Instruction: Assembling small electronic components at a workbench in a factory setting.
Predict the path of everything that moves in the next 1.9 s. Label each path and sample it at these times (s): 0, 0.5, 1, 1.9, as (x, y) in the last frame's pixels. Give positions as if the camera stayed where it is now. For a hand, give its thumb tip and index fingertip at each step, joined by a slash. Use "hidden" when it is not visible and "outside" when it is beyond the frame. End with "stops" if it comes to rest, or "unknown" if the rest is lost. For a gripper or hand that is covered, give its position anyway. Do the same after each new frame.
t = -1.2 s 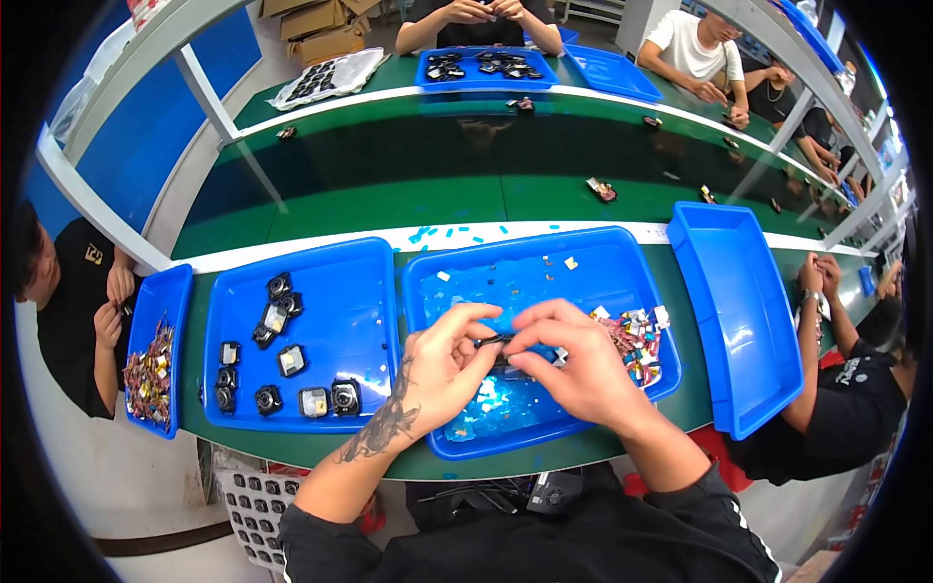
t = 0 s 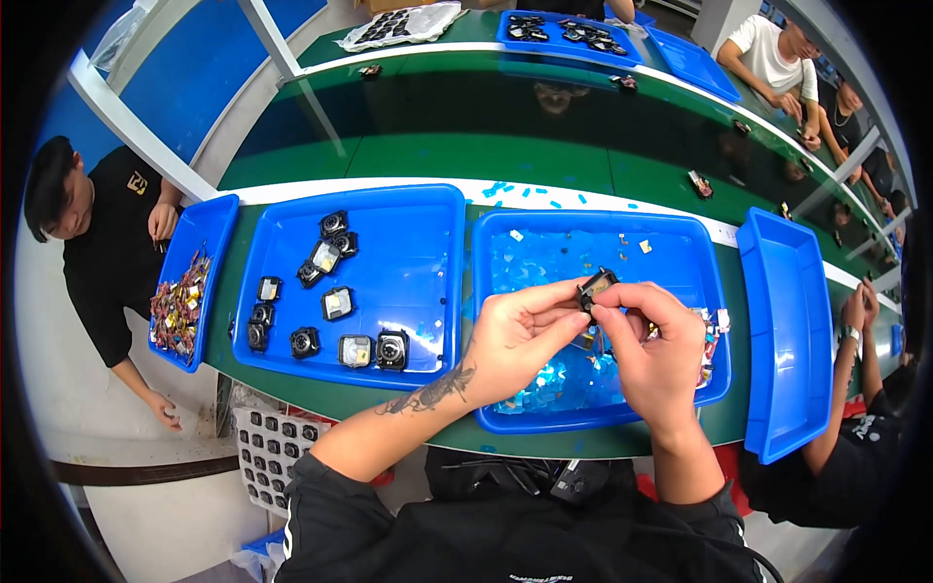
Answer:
black square electronic housing with wired circuit board and battery: (596, 287) (599, 299) (591, 282) (590, 312)
left hand: (579, 322)/(591, 276) (579, 331)/(593, 288) (572, 305)/(580, 251) (578, 337)/(601, 317)
right hand: (601, 311)/(602, 301) (599, 313)/(619, 309) (603, 336)/(619, 308) (624, 348)/(630, 332)

